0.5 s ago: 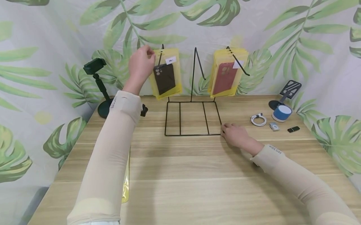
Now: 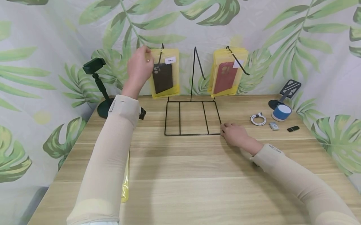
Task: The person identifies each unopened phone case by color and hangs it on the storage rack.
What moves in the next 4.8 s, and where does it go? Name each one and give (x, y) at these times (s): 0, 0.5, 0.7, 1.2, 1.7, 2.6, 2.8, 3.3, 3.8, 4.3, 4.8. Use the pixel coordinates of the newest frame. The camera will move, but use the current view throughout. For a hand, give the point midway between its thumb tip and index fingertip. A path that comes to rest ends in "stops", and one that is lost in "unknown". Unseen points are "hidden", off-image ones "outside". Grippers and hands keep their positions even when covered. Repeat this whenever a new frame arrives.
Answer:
black phone case in yellow packaging: (126, 176) (126, 176) (126, 176) (126, 176) (126, 176) (110, 178) (114, 177) (141, 160) (154, 124) (161, 101) (164, 95)
left hand: (145, 55) (137, 69) (137, 91) (122, 129) (99, 147) (102, 146) (108, 142) (121, 127) (132, 105) (142, 78) (147, 70)

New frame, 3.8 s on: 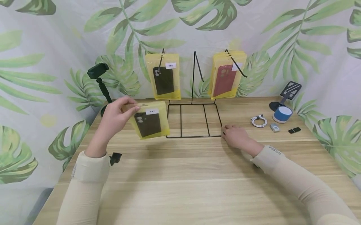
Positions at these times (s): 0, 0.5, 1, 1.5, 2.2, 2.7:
black phone case in yellow packaging: (150, 121) (159, 101) (162, 96) (164, 89) (164, 82) (166, 80)
left hand: (133, 107) (143, 82) (148, 74) (149, 69) (151, 63) (150, 61)

